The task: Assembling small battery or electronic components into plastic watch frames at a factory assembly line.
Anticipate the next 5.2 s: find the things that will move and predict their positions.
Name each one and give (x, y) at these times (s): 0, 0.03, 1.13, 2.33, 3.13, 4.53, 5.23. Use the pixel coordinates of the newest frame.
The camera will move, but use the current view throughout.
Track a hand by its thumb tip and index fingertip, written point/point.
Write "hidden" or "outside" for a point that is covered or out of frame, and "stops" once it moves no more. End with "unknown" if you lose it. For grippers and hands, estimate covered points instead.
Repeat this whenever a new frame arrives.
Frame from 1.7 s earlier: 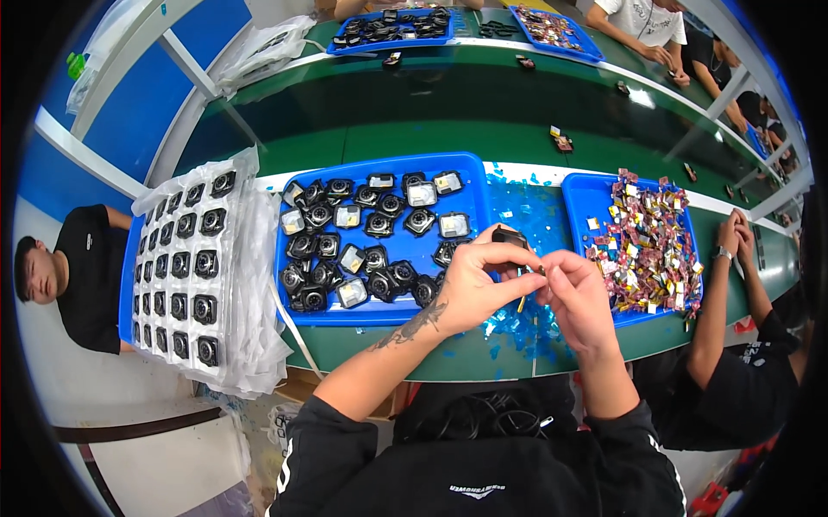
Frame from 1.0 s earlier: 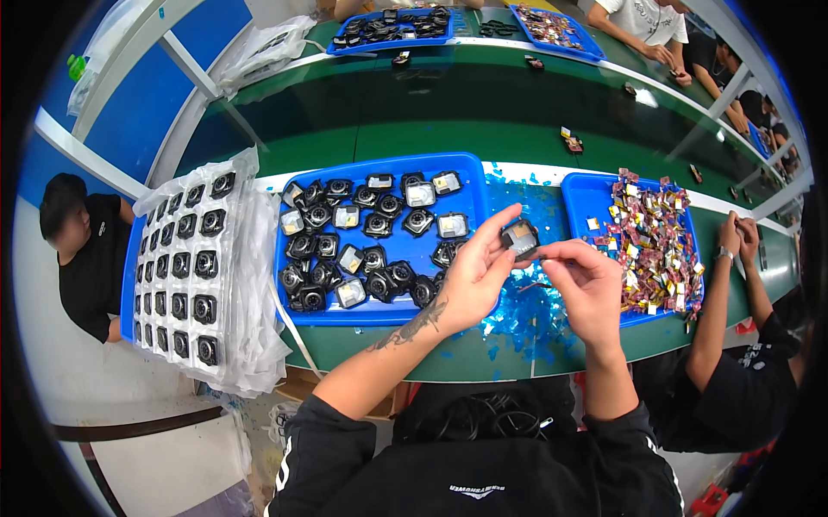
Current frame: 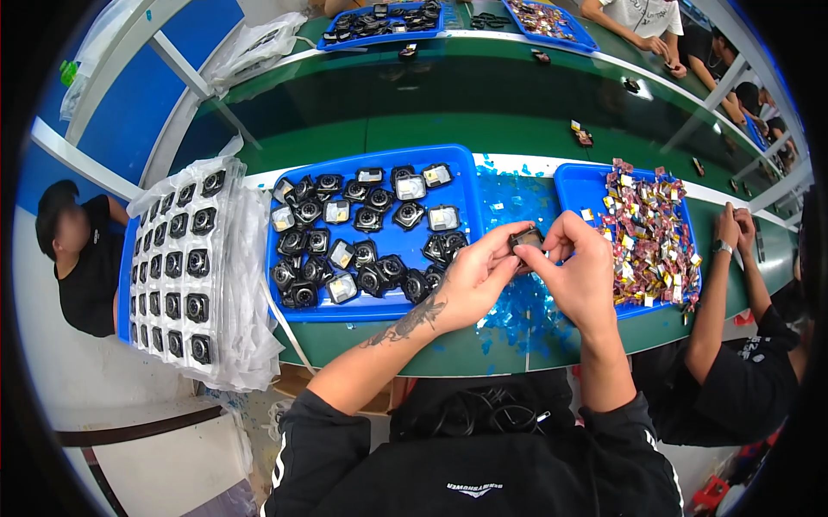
black plastic watch frame: (527, 240) (527, 241) (521, 253) (513, 238) (501, 120) (572, 137) (572, 137)
black plastic watch frame: (410, 187) (410, 187) (410, 187) (410, 187) (410, 187) (485, 230) (508, 243)
small circuit board with battery: hidden hidden (526, 256) (502, 241) (491, 118) (567, 131) (567, 131)
left hand: (518, 264)/(529, 226) (518, 263)/(529, 225) (527, 271)/(535, 259) (527, 253)/(532, 216) (530, 250)/(507, 196) (501, 238)/(494, 206) (535, 281)/(536, 260)
right hand: (526, 252)/(547, 252) (526, 249)/(549, 249) (550, 270)/(554, 260) (533, 253)/(545, 221) (512, 120)/(519, 105) (645, 219)/(649, 212) (546, 256)/(551, 250)

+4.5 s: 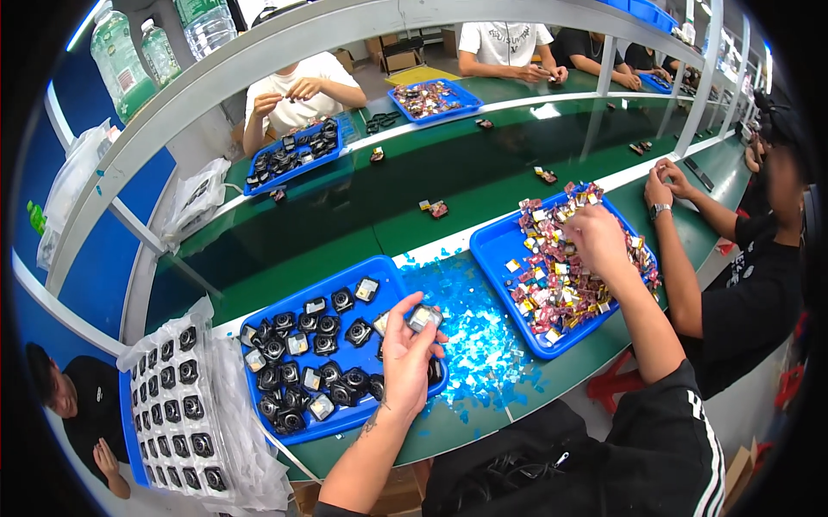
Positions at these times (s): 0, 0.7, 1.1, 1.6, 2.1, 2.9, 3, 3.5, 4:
black plastic watch frame: (424, 318) (444, 322) (440, 326) (443, 327) (436, 326) (457, 313) stops
left hand: (433, 321)/(420, 296) (477, 344)/(470, 327) (471, 341)/(462, 326) (466, 341)/(462, 327) (463, 335)/(460, 329) (461, 339)/(449, 298) stops
right hand: (570, 236)/(570, 228) (476, 320)/(478, 313) (475, 325)/(478, 316) (475, 325)/(480, 321) (478, 333)/(479, 327) (468, 330)/(461, 317) stops

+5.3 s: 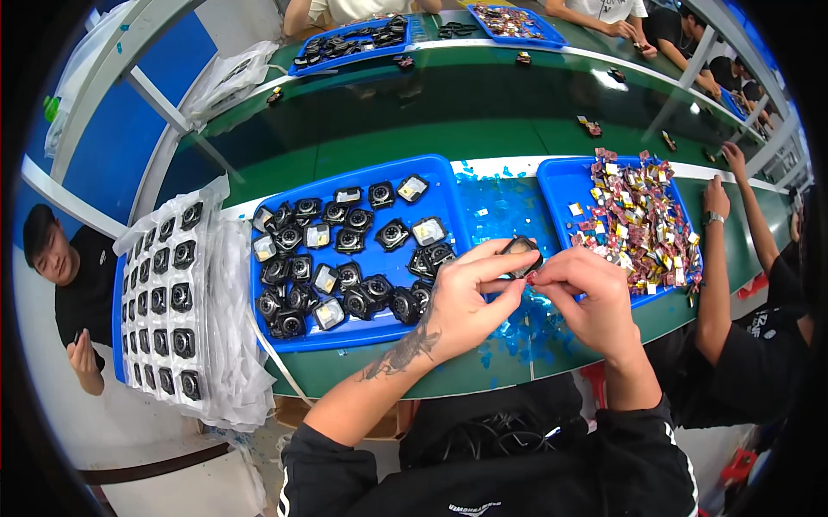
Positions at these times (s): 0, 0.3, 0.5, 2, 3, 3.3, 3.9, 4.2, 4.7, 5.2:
black plastic watch frame: (521, 253) (528, 261) (529, 266) (503, 133) (555, 133) stops
black plastic watch frame: (428, 231) (428, 231) (428, 231) hidden (477, 241) (477, 235) (506, 254) (511, 261) (495, 245) (505, 242)
small circuit board with battery: (533, 279) (545, 291) (536, 286) (495, 132) (544, 131) stops
small circuit board with battery: hidden hidden hidden hidden hidden (617, 197) (537, 276) (541, 282) (523, 265) (542, 274)
left hand: (518, 285)/(536, 254) (518, 290)/(535, 268) (526, 299)/(532, 281) (439, 234)/(430, 207) (472, 229)/(468, 214) (478, 233)/(480, 214) (539, 293)/(538, 274) (536, 297)/(533, 289) (524, 276)/(519, 278) (513, 258)/(518, 224)
right hand: (548, 283)/(542, 275) (549, 290)/(554, 282) (554, 288)/(557, 278) (496, 145)/(508, 126) (602, 209)/(606, 200) (614, 200)/(620, 193) (539, 269)/(544, 264) (549, 279)/(552, 270) (559, 271)/(559, 257) (562, 258)/(562, 247)

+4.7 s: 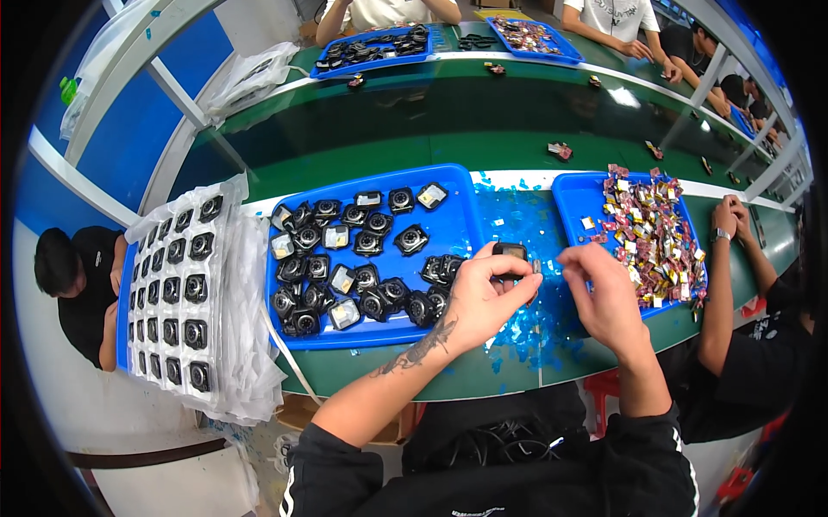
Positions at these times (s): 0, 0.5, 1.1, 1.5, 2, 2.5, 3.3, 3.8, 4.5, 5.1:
black plastic watch frame: (510, 253) (524, 250) (535, 252) (548, 256) (543, 259) (544, 267) (539, 267) (519, 257) (568, 145) (568, 145)
black plastic watch frame: (411, 239) (411, 239) (411, 239) (411, 239) (411, 239) (411, 239) (411, 239) (411, 239) (448, 240) (487, 242)
small circuit board with battery: (534, 274) (557, 282) (552, 289) (548, 294) (553, 291) (555, 297) (547, 291) (527, 276) (565, 139) (565, 139)
left hand: (536, 285)/(530, 287) (526, 267)/(532, 234) (525, 278)/(531, 237) (530, 285)/(541, 244) (530, 287)/(546, 269) (534, 290)/(546, 275) (537, 286)/(544, 244) (528, 276)/(519, 227) (424, 250)/(412, 225) (481, 237)/(492, 213)
right hand: (569, 281)/(569, 267) (573, 268)/(573, 257) (536, 269)/(537, 261) (541, 264)/(560, 262) (556, 289)/(559, 281) (545, 289)/(560, 270) (540, 285)/(558, 250) (542, 268)/(549, 236) (540, 141)/(549, 134) (612, 203)/(616, 199)

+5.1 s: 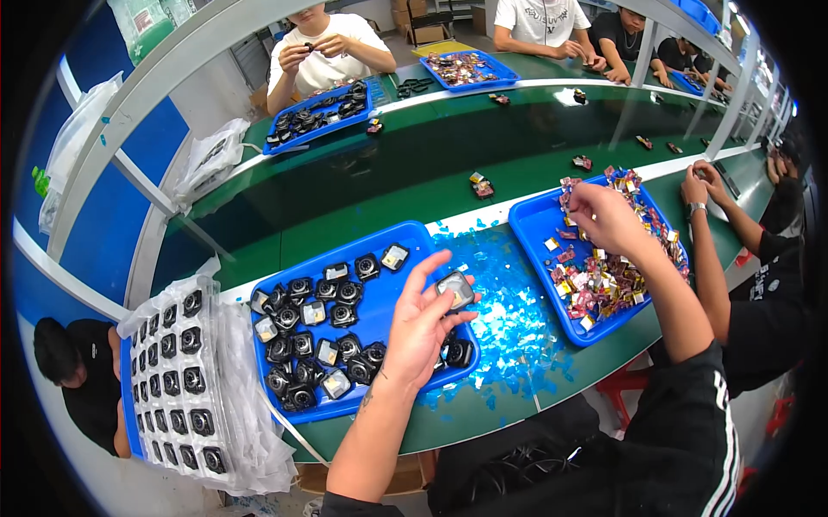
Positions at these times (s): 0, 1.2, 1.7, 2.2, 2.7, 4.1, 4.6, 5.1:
black plastic watch frame: (454, 291) (464, 314) (491, 308) (474, 309) (499, 295) (510, 291) (502, 287) (507, 308)
small circuit board with battery: (569, 211) (489, 293) (514, 312) (481, 336) (505, 334) hidden (517, 316) (523, 323)
left hand: (450, 286)/(456, 260) (494, 308)/(497, 305) (503, 315)/(510, 282) (480, 304)/(473, 270) (497, 315)/(490, 274) (495, 315)/(492, 278) (484, 306)/(479, 266) (503, 330)/(510, 314)
right hand: (574, 216)/(577, 211) (525, 304)/(516, 282) (537, 290)/(534, 277) (507, 316)/(508, 306) (509, 304)/(507, 300) (510, 303)/(510, 296) (519, 332)/(520, 306) (532, 319)/(532, 310)

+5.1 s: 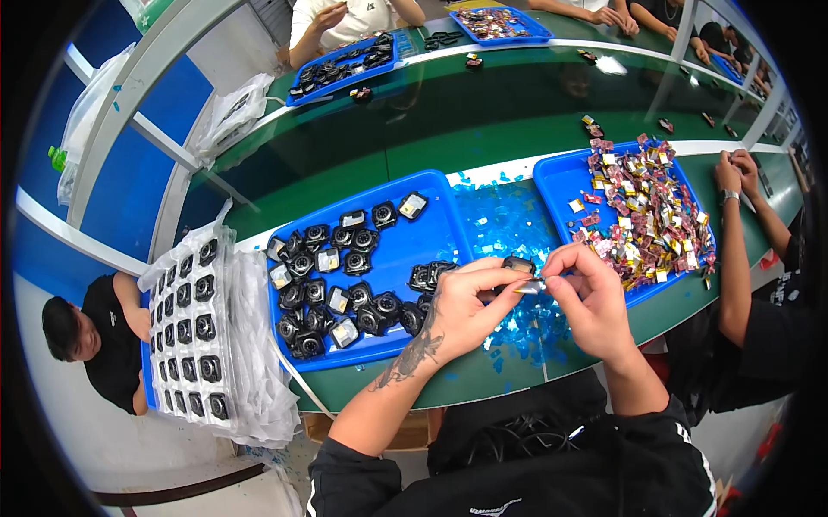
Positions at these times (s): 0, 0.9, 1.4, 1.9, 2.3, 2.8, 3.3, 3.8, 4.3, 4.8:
black plastic watch frame: (517, 268) (520, 258) (494, 154) (528, 132) stops
black plastic watch frame: (442, 273) (442, 273) (445, 269) (447, 265) (513, 261) (488, 253) (495, 253) (491, 260) (513, 270) (493, 256)
small circuit board with battery: (532, 286) (533, 264) (488, 142) (523, 125) stops
left hand: (517, 292)/(525, 275) (514, 276)/(517, 237) (435, 267)/(419, 248) (457, 276)/(440, 270) (510, 280)/(506, 234) (496, 259)/(497, 249) (496, 254)/(503, 231) (524, 290)/(522, 267) (526, 295)/(523, 284) (514, 275)/(519, 259)
right hand: (548, 283)/(548, 274) (524, 273)/(543, 245) (501, 154)/(501, 134) (509, 125)/(510, 118) (513, 245)/(503, 229) (597, 228)/(598, 222) (582, 209)/(583, 200) (535, 271)/(535, 268) (537, 279)/(535, 289) (526, 270)/(522, 259)

